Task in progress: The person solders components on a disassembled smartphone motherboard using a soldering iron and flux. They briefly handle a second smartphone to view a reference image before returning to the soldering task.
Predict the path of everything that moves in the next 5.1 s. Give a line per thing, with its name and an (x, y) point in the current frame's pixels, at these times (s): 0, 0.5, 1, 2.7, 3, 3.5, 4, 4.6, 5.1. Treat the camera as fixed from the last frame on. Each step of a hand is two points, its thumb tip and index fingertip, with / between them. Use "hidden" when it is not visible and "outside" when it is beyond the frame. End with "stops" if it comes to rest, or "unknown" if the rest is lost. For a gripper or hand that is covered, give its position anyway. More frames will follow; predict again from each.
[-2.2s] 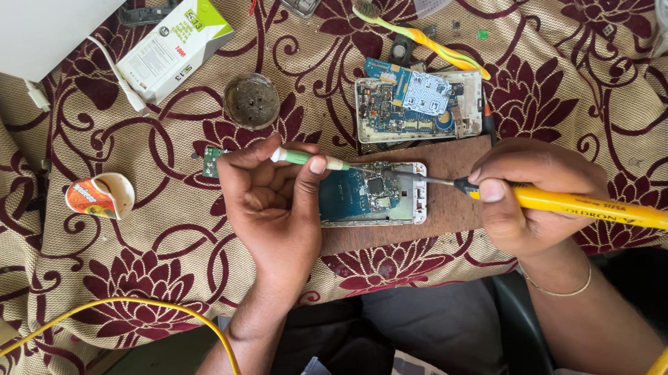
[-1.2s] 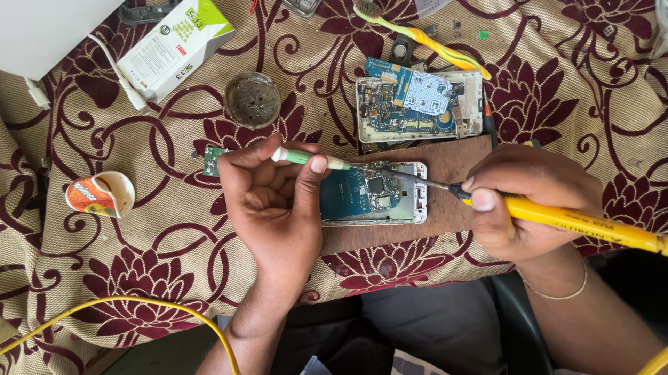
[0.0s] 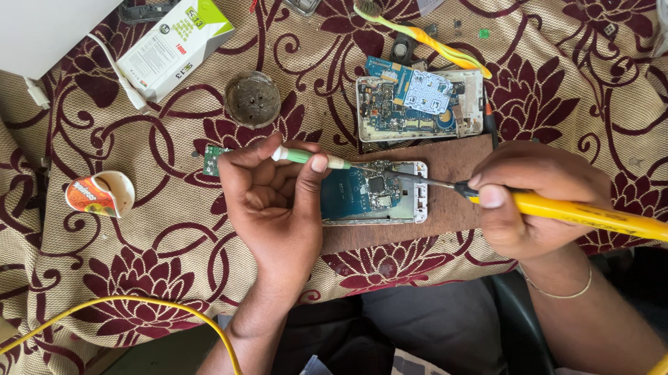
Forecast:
yellow soldering iron: (535, 205) (533, 207) (537, 207) (526, 219) (532, 220) (530, 217) (541, 167) (542, 170) (539, 188)
small green and white screwdriver: (326, 161) (326, 161) (324, 161) (324, 162) (324, 161) (324, 161) (325, 162) (325, 169) (299, 162)
left hand: (318, 160)/(277, 146) (319, 160)/(278, 146) (316, 160)/(275, 146) (317, 160)/(276, 147) (318, 160)/(277, 146) (317, 159)/(276, 145) (319, 161)/(277, 147) (318, 164)/(281, 152) (290, 158)/(248, 142)
right hand: (485, 180)/(486, 172) (483, 182)/(486, 173) (482, 180)/(485, 174) (474, 189)/(481, 183) (480, 186)/(484, 184) (477, 186)/(484, 183) (508, 149)/(504, 154) (510, 155)/(513, 149) (500, 169)/(496, 165)

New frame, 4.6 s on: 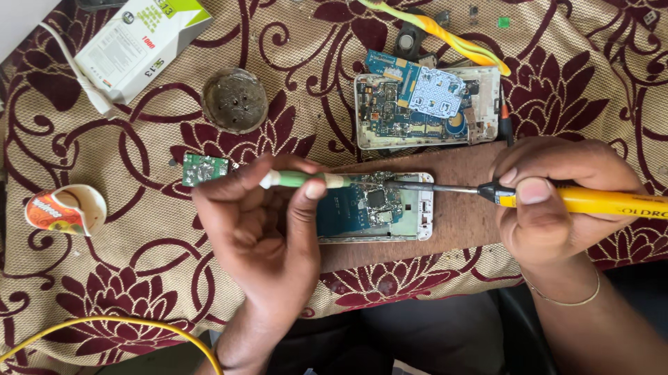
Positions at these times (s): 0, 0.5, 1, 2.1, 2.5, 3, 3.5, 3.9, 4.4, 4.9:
yellow soldering iron: (572, 200) (568, 221) (562, 226) (561, 221) (558, 221) (553, 222) (554, 214) (542, 209) (547, 206) (547, 205)
small green and white screwdriver: (319, 181) (289, 174) (259, 190) (296, 182) stops
left hand: (311, 186)/(267, 175) (278, 180)/(228, 163) (252, 203)/(201, 191) outside outside outside (535, 355)/(569, 358) outside outside outside/(374, 370)
right hand: (536, 183)/(535, 170) (524, 199)/(516, 189) (515, 202)/(512, 202) (511, 205)/(511, 208) (513, 211)/(519, 209) (511, 210)/(519, 209) (505, 200)/(507, 201) (495, 191)/(495, 194) (493, 184)/(492, 183) (495, 183)/(490, 184)

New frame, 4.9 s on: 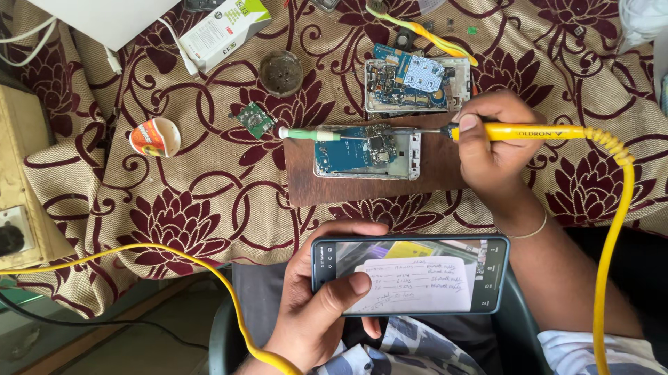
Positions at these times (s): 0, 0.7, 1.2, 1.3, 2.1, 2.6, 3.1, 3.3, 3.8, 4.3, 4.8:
smartphone in dark blue case: (410, 275) (415, 263) (396, 267) (394, 267) (394, 282) (366, 344) (380, 338) (384, 337) (394, 307) (379, 258) (385, 253)
left hand: (363, 282)/(374, 230) (376, 320)/(371, 227) (350, 266)/(363, 227) (350, 270)/(361, 228) (319, 255)/(366, 239) (338, 252)/(375, 295) (383, 333)/(373, 286) outside/(377, 290) (359, 297)/(394, 259) (373, 328)/(361, 216) (369, 344)/(366, 211)

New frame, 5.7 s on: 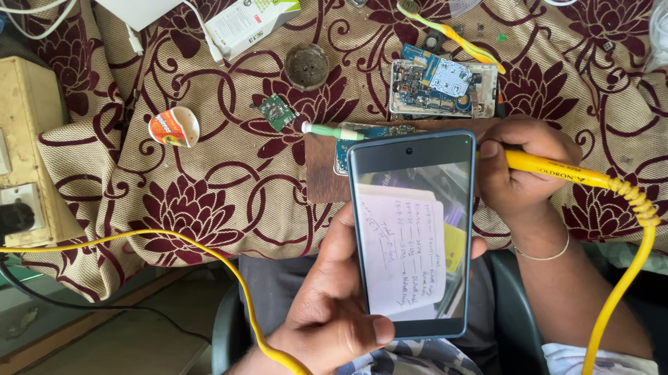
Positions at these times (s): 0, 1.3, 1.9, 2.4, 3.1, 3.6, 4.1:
smartphone in dark blue case: (412, 235) (423, 239) (402, 245) (371, 255) (374, 248) (390, 241) (394, 239)
left hand: (380, 348)/(393, 186) (411, 305)/(398, 201) (377, 283)/(388, 199) (330, 224)/(378, 209) (330, 230)/(389, 198) (378, 270)/(369, 196) (401, 315)/(352, 185)

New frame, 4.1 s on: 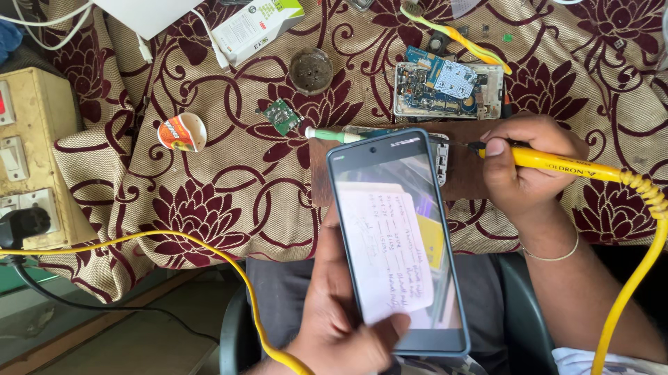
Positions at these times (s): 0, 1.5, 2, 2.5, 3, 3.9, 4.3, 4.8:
yellow soldering iron: (531, 158) (530, 161) (530, 163) (528, 167) (535, 170) (533, 172) (538, 160) (541, 147)
small green and white screwdriver: (348, 138) (348, 138) (348, 138) (348, 138) (345, 140) (359, 104) (358, 101) (357, 109)
smartphone in dark blue case: (398, 242) (219, 186) (113, 185) (122, 179) (146, 181) stops
left hand: (404, 316)/(355, 188) (152, 194)/(199, 165) (46, 206)/(89, 155) (140, 174)/(74, 174) (334, 148)/(307, 132) (356, 147)/(354, 129) (356, 151)/(350, 134) (355, 160)/(340, 145)
right hand: (489, 135)/(498, 137) (491, 141)/(501, 140) (490, 142)/(499, 142) (488, 146)/(497, 148) (489, 147)/(496, 148) (492, 147)/(498, 149) (500, 143)/(503, 146) (508, 137)/(511, 142)

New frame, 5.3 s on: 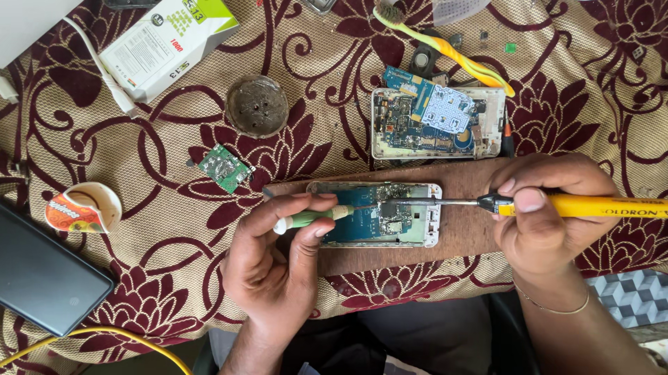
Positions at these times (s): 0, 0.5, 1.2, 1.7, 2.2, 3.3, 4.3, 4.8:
yellow soldering iron: (569, 206) (567, 204) (572, 216) (571, 222) (576, 223) (560, 222) stops
right hand: (531, 193)/(526, 183) (531, 191)/(527, 181) (542, 205)/(540, 191) (535, 213)/(528, 195) (540, 208)/(536, 197) (528, 210)/(524, 196) (527, 208)/(525, 197) (533, 209)/(532, 198)

